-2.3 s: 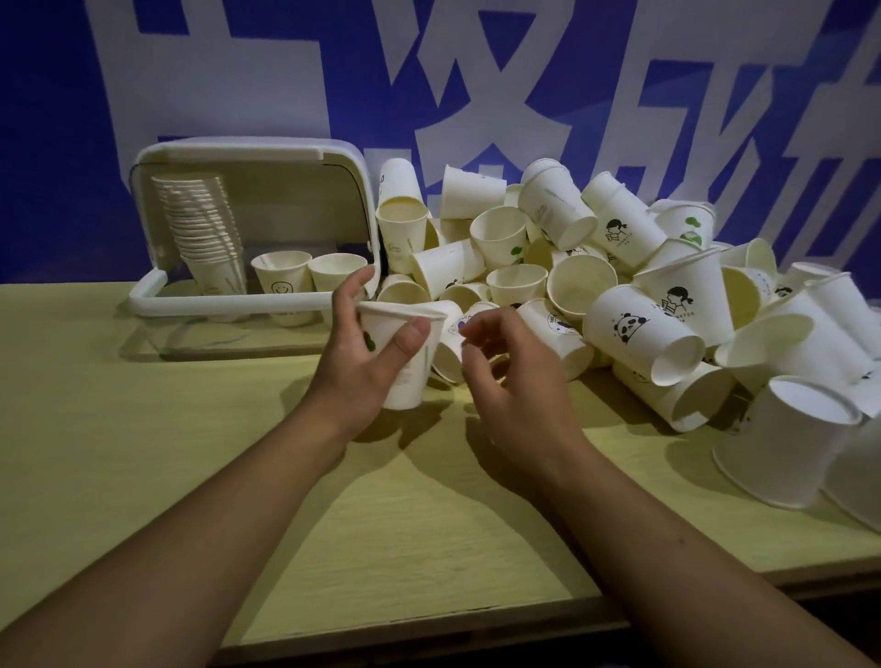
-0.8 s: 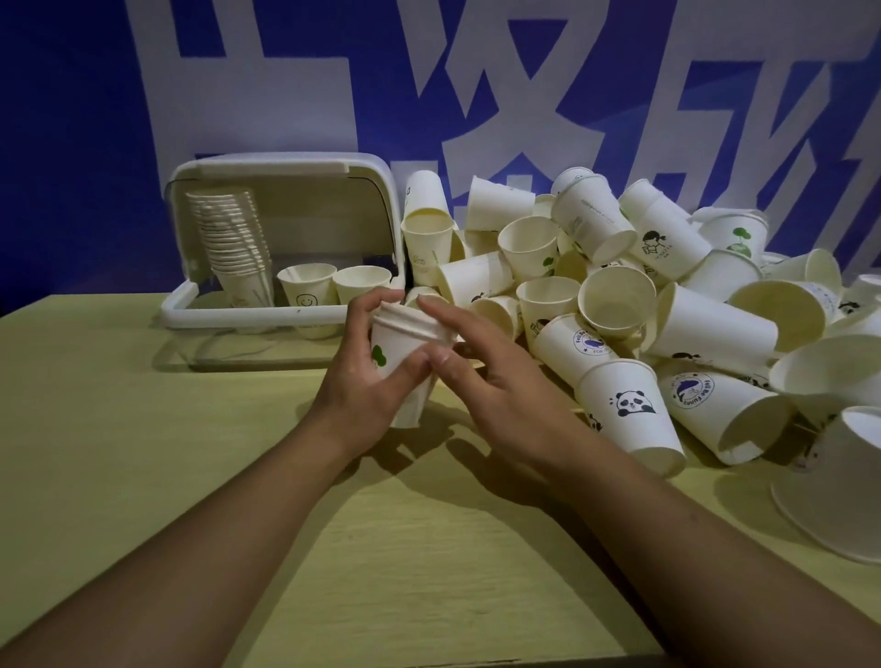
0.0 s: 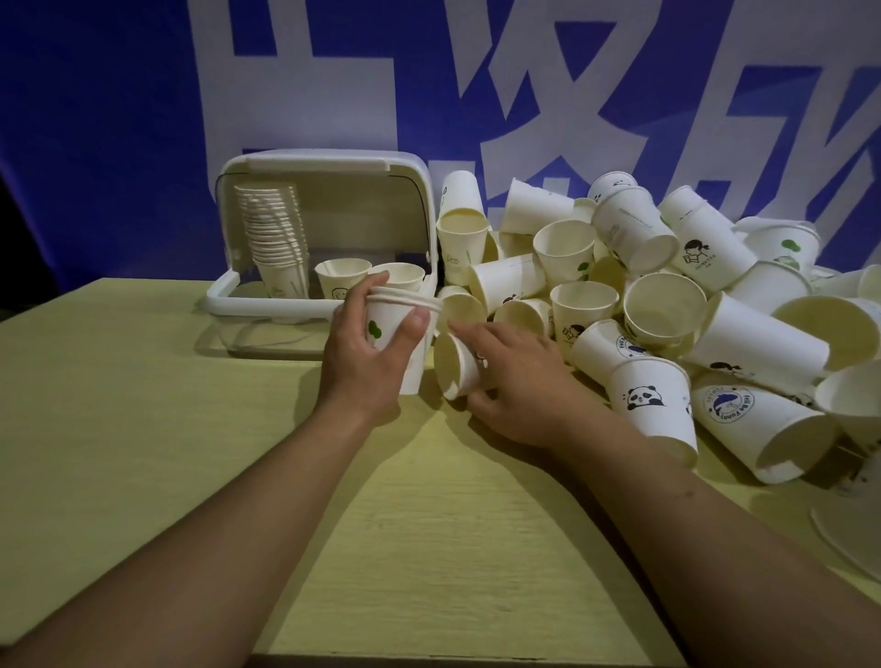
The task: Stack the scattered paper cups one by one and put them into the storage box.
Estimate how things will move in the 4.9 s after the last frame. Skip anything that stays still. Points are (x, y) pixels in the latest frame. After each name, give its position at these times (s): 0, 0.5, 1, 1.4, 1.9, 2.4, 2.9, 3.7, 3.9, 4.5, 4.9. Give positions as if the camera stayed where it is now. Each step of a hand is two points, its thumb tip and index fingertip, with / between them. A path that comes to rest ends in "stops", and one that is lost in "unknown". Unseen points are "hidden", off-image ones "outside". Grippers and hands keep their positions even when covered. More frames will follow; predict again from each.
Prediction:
white paper cup with green leaf print: (398, 344) (458, 385) (467, 386) (533, 433) (667, 509) (814, 477) (854, 559) (870, 564) (859, 547) (831, 507) (856, 566)
white paper cup with small dark print: (464, 364) (515, 298) hidden hidden hidden hidden hidden hidden hidden hidden hidden
white paper cup with panda print: (652, 410) (652, 410) (621, 380) (680, 450) outside hidden hidden hidden hidden hidden hidden
white paper cup with blue logo: (854, 512) (854, 512) (854, 512) (854, 512) (854, 512) (854, 512) (854, 512) (854, 512) (854, 512) outside outside
left hand: (418, 303)/(387, 270) (491, 367)/(461, 275) (488, 355)/(462, 300) (571, 420)/(546, 344) (733, 507)/(705, 340) outside/(831, 308) outside outside outside outside/(861, 349) outside
right hand: (459, 387)/(449, 309) (514, 288)/(556, 237) (585, 356)/(599, 312) (641, 461)/(657, 367) (794, 401)/outside outside outside outside outside outside outside

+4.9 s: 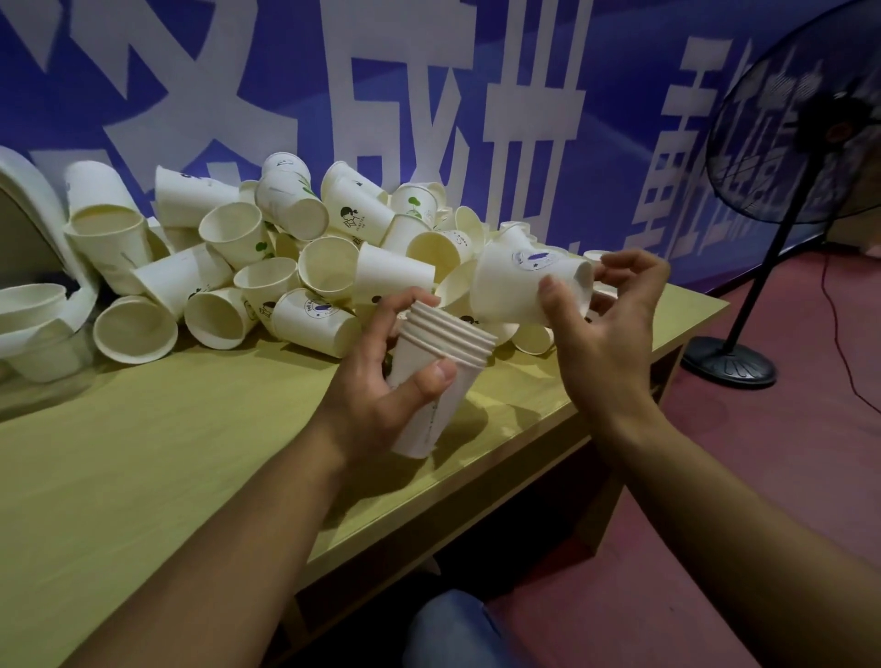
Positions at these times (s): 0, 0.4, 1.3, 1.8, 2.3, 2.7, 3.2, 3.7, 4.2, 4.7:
white paper cup with green leaf print: (428, 399) (434, 405) (384, 370) (403, 382) (417, 391) (414, 391) (419, 402) (426, 408) (431, 409) (440, 416)
white paper cup with blue logo: (530, 284) (485, 285) hidden hidden hidden hidden hidden hidden hidden hidden
white paper cup with cartoon girl print: hidden hidden (471, 294) (468, 305) (455, 265) (441, 291) hidden hidden hidden hidden
white paper cup with blue logo: (604, 327) (604, 327) (604, 327) (604, 327) (604, 327) (604, 327) (594, 327) (583, 341) (540, 333) (530, 280)
left hand: (447, 366)/(437, 302) (462, 376)/(444, 282) (417, 328)/(362, 274) (439, 353)/(396, 278) (456, 370)/(413, 264) (446, 356)/(396, 253) (449, 368)/(406, 268) (455, 375)/(419, 278) (456, 378)/(428, 282) (461, 383)/(446, 289)
right hand: (548, 274)/(603, 256) (510, 290)/(533, 292) (467, 312)/(485, 244) (456, 325)/(473, 259) (460, 260)/(491, 214) (501, 315)/(497, 275) (575, 327)/(601, 292) (575, 310)/(611, 277) (566, 295)/(570, 288) (553, 281)/(566, 293)

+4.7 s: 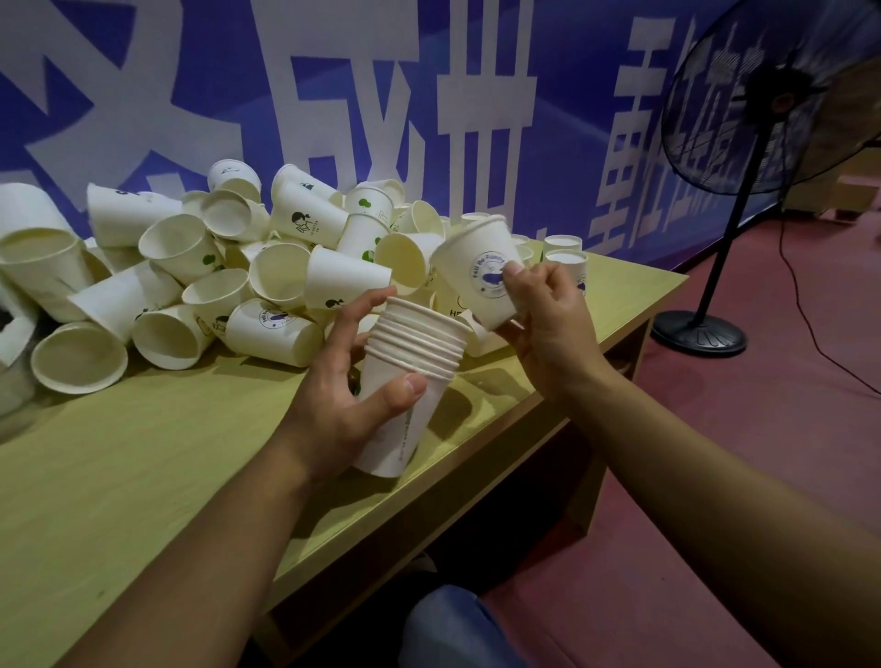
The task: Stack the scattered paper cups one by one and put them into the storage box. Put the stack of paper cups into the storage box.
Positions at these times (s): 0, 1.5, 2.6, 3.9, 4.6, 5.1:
white paper cup with green leaf print: (396, 419) (372, 401) (383, 419) (171, 581) outside outside
white paper cup with cartoon girl print: (485, 335) (490, 331) (392, 256) hidden hidden hidden
white paper cup with blue logo: hidden hidden (446, 377) (52, 264) outside hidden
left hand: (414, 383)/(394, 287) (387, 357)/(343, 266) (412, 375)/(337, 254) (207, 500)/(105, 320) outside outside
right hand: (505, 270)/(521, 281) (482, 357)/(461, 297) (407, 274)/(425, 191) (161, 260)/(173, 173) outside outside

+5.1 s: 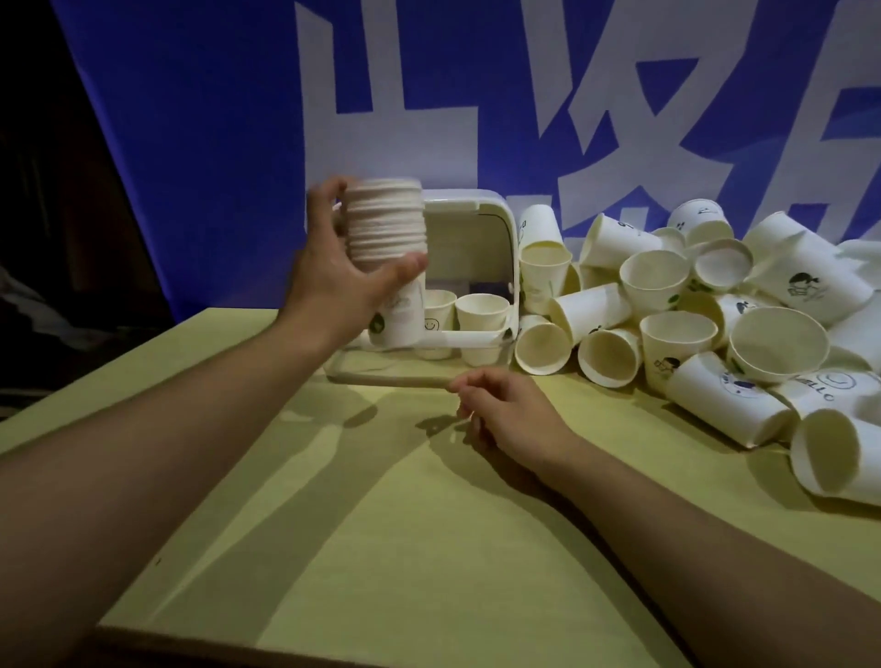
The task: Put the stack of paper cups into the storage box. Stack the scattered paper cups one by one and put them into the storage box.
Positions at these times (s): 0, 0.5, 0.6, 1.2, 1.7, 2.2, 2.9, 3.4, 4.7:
white paper cup with green leaf print: (394, 306) (429, 292) (426, 288) (426, 318) hidden hidden hidden hidden hidden
white paper cup with cartoon print: (840, 456) (840, 456) (840, 456) (840, 456) (840, 456) (840, 456) (841, 463) (788, 450) (787, 465)
left hand: (418, 254)/(352, 178) (447, 265)/(401, 218) (445, 262)/(400, 217) (443, 302)/(407, 241) (443, 307)/(399, 240) (656, 363)/(676, 348) (763, 485)/(792, 467) (818, 439)/(793, 371) (872, 526)/(812, 348)
right hand: (461, 391)/(445, 397) (469, 397)/(452, 400) (467, 398)/(450, 400) (466, 397)/(450, 400) (468, 399)/(452, 401) (668, 380)/(653, 384) (848, 512)/(847, 405) (825, 442)/(864, 398) outside

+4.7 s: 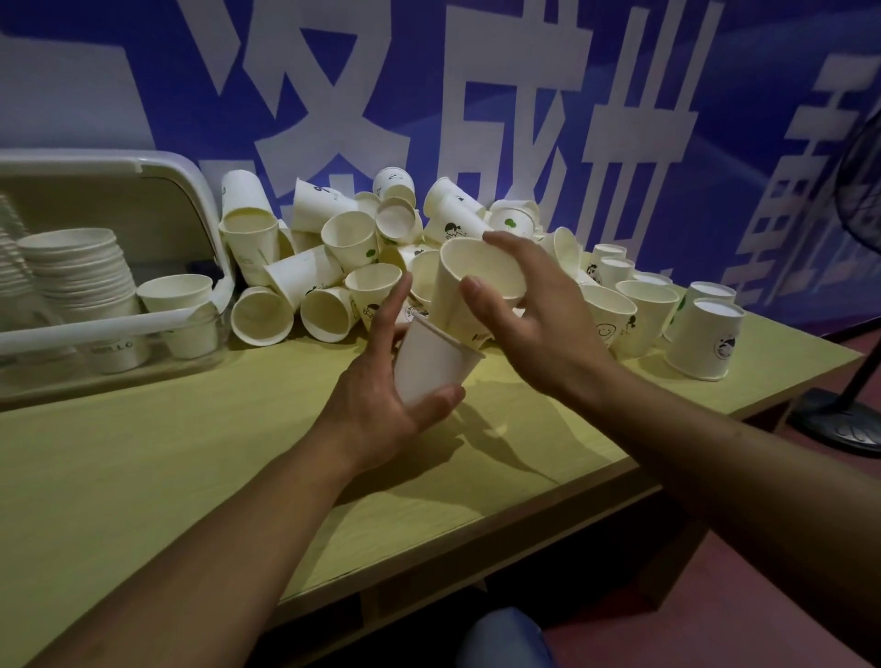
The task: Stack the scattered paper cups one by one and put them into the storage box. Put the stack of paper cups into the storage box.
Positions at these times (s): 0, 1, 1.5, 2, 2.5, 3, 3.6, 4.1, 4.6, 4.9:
white paper cup with cartoon print: (432, 365) (437, 370) (443, 383) (419, 363) (414, 376) (425, 390) (112, 329) outside (84, 250) hidden
paper cup with HELLO smiley: (606, 315) (594, 321) (556, 289) (431, 313) hidden hidden hidden hidden hidden hidden
white paper cup with blue logo: hidden (535, 337) (535, 337) (535, 337) (514, 331) (484, 280) hidden hidden hidden hidden
left hand: (467, 389)/(404, 268) (464, 395)/(440, 295) (474, 410)/(456, 307) (459, 378)/(398, 266) (442, 360)/(411, 292) (449, 374)/(423, 284) (124, 287)/(45, 229) (6, 151)/outside (109, 264)/(36, 215) (106, 273)/(8, 203)
right hand: (464, 275)/(485, 228) (567, 311)/(624, 291) (544, 272)/(599, 231) (448, 328)/(451, 294) (504, 341)/(513, 300) (476, 266)/(507, 220) (159, 294)/(179, 269) (169, 359)/(158, 346) (174, 361)/(158, 350) (222, 315)/(208, 306)

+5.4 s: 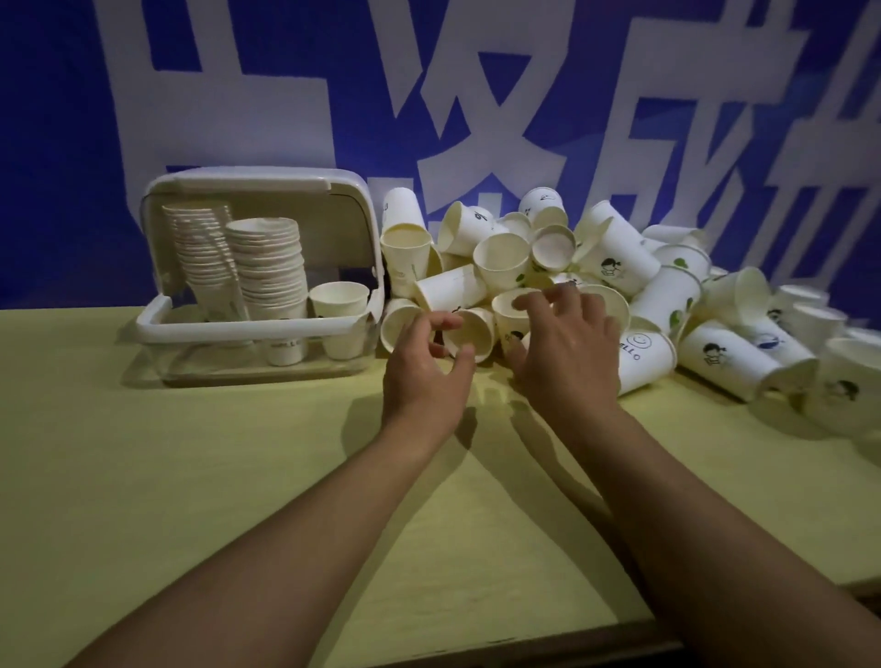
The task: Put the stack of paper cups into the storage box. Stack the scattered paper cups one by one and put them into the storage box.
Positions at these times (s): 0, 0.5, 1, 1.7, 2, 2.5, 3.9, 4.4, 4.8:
white paper cup with green sprout print: (599, 309) (586, 323) (480, 352) (454, 360) (492, 393) (456, 375) (469, 373) (445, 369) (336, 335)
white paper cup with blue logo: (557, 362) (557, 362) (543, 350) (523, 334) (514, 311) hidden hidden hidden hidden
white paper cup with cartoon girl print: hidden hidden hidden hidden hidden (571, 363) (519, 332) (455, 314) hidden
left hand: (471, 338)/(463, 318) (481, 373)/(479, 347) (501, 359)/(458, 285) (457, 344)/(435, 309) (513, 392)/(474, 301) (485, 369)/(441, 308) (490, 401)/(454, 291) (475, 358)/(419, 289) (331, 296)/(288, 288)
right hand: (514, 337)/(523, 295) (558, 327)/(603, 273) (531, 299)/(507, 288) (506, 317)/(550, 284) (528, 294)/(545, 276) (538, 345)/(559, 313) (546, 304)/(545, 256) (515, 304)/(492, 270) (394, 356)/(383, 342)

